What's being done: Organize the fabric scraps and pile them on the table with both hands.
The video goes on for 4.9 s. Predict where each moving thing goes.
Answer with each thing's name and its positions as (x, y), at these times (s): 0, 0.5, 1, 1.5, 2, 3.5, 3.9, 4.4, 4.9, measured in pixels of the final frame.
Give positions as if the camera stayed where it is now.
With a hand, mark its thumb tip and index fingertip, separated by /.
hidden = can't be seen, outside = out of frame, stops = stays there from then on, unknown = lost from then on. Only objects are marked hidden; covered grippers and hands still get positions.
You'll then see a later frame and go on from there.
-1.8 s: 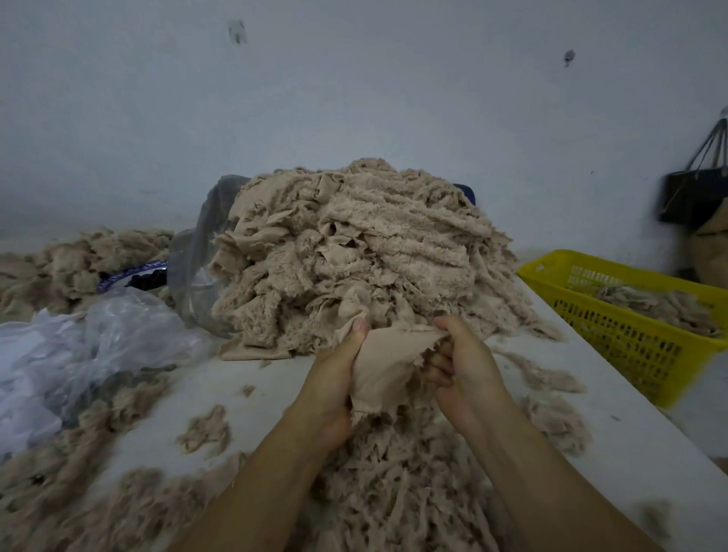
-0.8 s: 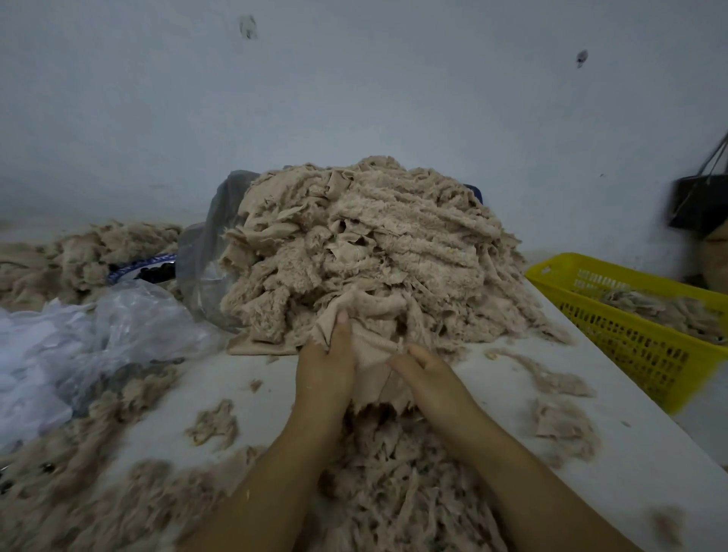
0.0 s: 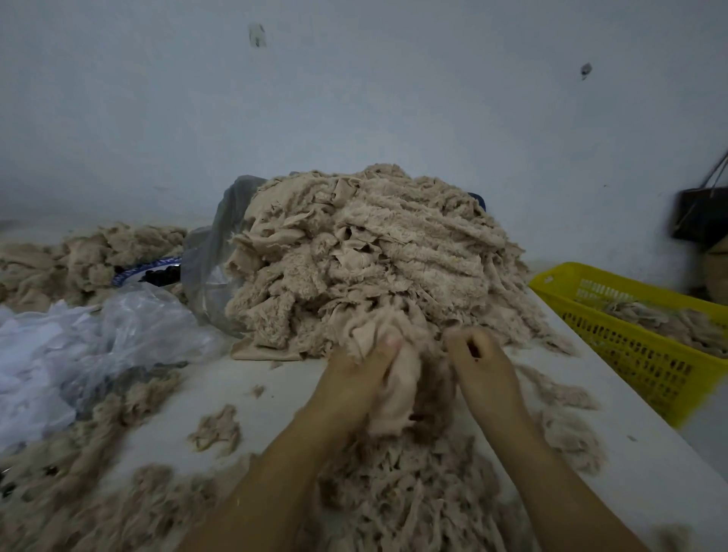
beige fleece scrap: (389, 366) (409, 352) (377, 362) (405, 388) (446, 425) (385, 327) (429, 362) (419, 342) (454, 349)
left hand: (397, 328)/(415, 335) (402, 375)/(415, 396) (376, 338)/(396, 352) (422, 351)/(431, 359) (447, 370)/(447, 382) (351, 309)/(355, 322) (463, 373)/(462, 400) (363, 327)/(360, 338) (464, 375)/(433, 360)
right hand: (456, 325)/(456, 358) (420, 332)/(404, 346) (365, 382)/(395, 405) (416, 334)/(391, 342) (464, 352)/(457, 364) (440, 338)/(424, 354) (438, 346)/(413, 334) (477, 329)/(449, 340) (430, 325)/(421, 355)

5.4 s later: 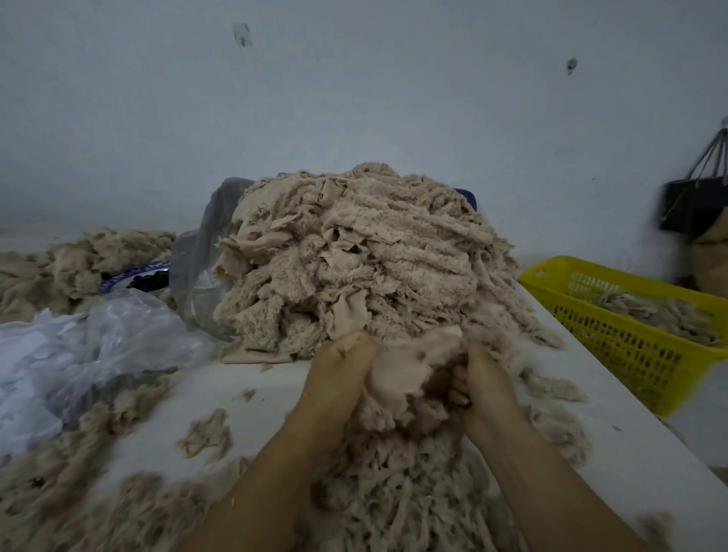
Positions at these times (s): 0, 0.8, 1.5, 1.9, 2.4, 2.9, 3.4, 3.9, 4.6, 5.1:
beige fleece scrap: (412, 376) (366, 370) (409, 374) (392, 382) (349, 365) (367, 386) (359, 366) (358, 381) (350, 345) (422, 353)
left hand: (382, 333)/(357, 367) (356, 327)/(376, 336) (423, 367)/(405, 357) (387, 350)/(378, 379) (329, 311)/(363, 316) (288, 313)/(305, 326) (343, 310)/(328, 299) (350, 316)/(350, 351) (304, 306)/(317, 300) (373, 321)/(382, 314)
right hand: (465, 339)/(460, 360) (419, 324)/(378, 359) (396, 338)/(387, 351) (435, 324)/(434, 342) (357, 369)/(349, 350) (477, 314)/(446, 337) (389, 361)/(389, 369) (375, 354)/(410, 379) (417, 328)/(412, 338) (437, 319)/(420, 329)

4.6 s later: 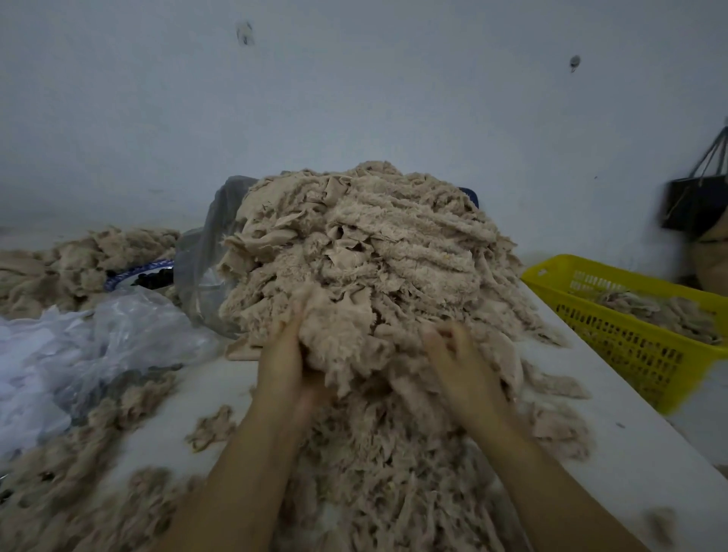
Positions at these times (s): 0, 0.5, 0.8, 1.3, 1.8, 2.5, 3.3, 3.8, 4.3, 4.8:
beige fleece scrap: (355, 341) (426, 349) (594, 339) hidden hidden hidden hidden hidden hidden hidden
beige fleece scrap: hidden hidden (411, 381) (351, 362) (407, 337) (362, 333) (641, 366) hidden hidden hidden
frayed beige fabric scrap: hidden hidden hidden hidden hidden hidden (429, 384) (390, 345) (373, 336) (366, 339)
left hand: (309, 302)/(322, 297) (378, 317)/(387, 310) (392, 357)/(376, 327) (318, 330)/(323, 327) (414, 354)/(410, 348) (347, 319)/(354, 313) (416, 383)/(395, 412) (403, 341)/(410, 367) (349, 315)/(374, 315) (296, 321)/(304, 316)
right hand: (422, 324)/(417, 335) (442, 316)/(425, 326) (440, 322)/(433, 345) (387, 360)/(406, 389) (444, 313)/(436, 326) (409, 322)/(421, 386) (472, 324)/(473, 323) (398, 348)/(383, 346) (371, 364)/(384, 327) (431, 320)/(449, 356)

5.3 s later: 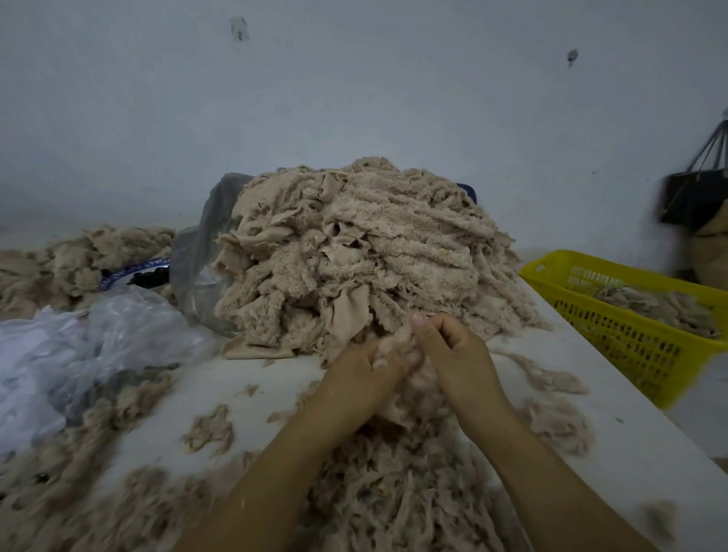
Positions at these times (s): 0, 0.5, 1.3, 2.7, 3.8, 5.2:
frayed beige fabric scrap: (404, 370) (364, 346) (343, 343) (376, 361) hidden hidden
left hand: (426, 342)/(417, 358) (314, 308)/(329, 304) (352, 338)/(365, 328) (348, 307)/(392, 329) (448, 369)/(444, 409) (395, 312)/(404, 308)
right hand: (413, 314)/(421, 348) (429, 326)/(453, 353) (357, 356)/(368, 357) (359, 364)/(361, 369) (436, 316)/(414, 345) (427, 312)/(405, 322)

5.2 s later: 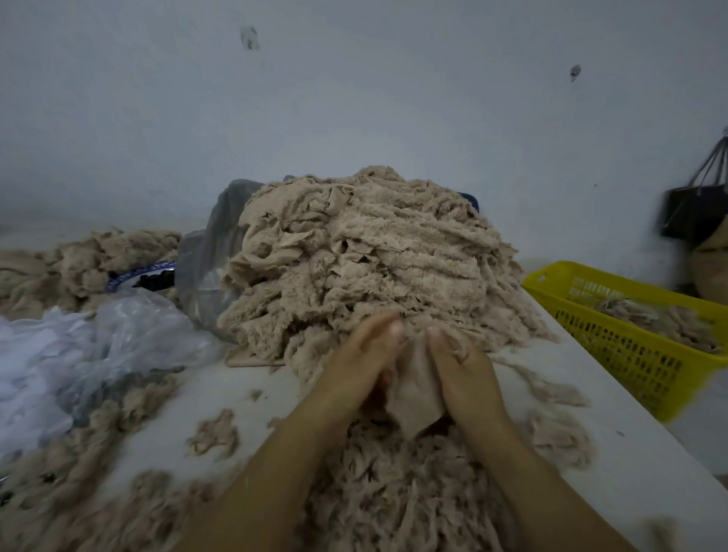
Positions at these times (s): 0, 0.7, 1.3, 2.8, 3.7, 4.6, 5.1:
long beige fabric scrap: (415, 378) (388, 319) (636, 363) hidden hidden hidden hidden
large beige fleece scrap: hidden hidden hidden (355, 348) (385, 347) (392, 366) (432, 367)
left hand: (401, 321)/(409, 317) (344, 307)/(350, 300) (372, 369)/(368, 373) (327, 315)/(344, 302) (345, 312)/(361, 307) (271, 346)/(280, 329) (438, 382)/(438, 375)
right hand: (432, 322)/(410, 331) (427, 327)/(412, 345) (462, 316)/(449, 324) (389, 375)/(384, 362) (459, 319)/(424, 326) (439, 328)/(436, 348) (448, 319)/(432, 319)

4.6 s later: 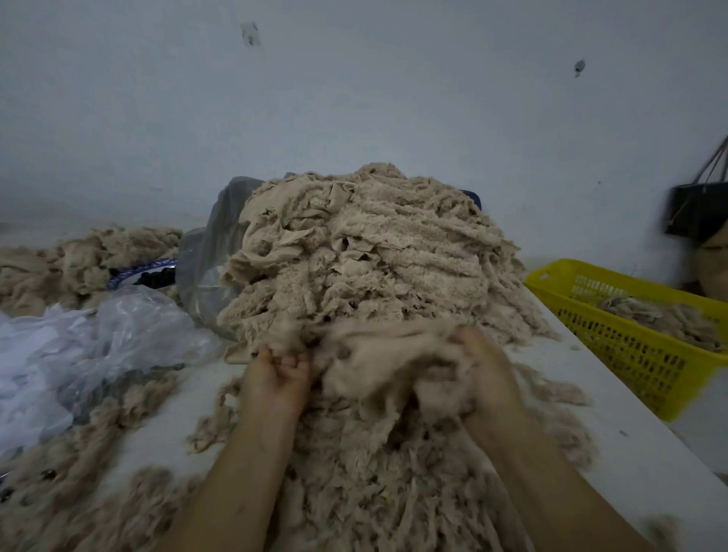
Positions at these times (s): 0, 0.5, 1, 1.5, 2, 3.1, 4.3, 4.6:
large beige fleece scrap: (392, 364) (432, 366) (424, 369) (432, 368) (387, 349) (385, 347) (409, 365) (362, 362)
left hand: (271, 344)/(280, 327) (439, 381)/(439, 374) (379, 328)/(402, 347) (360, 313)/(389, 357) (369, 318)/(381, 317) (320, 312)/(343, 307) (381, 362)/(397, 369) (362, 340)/(369, 346)
right hand: (440, 326)/(437, 346) (449, 318)/(433, 318) (489, 310)/(463, 323) (499, 312)/(464, 320) (412, 331)/(396, 339) (433, 319)/(418, 320) (478, 313)/(449, 330) (454, 309)/(448, 315)

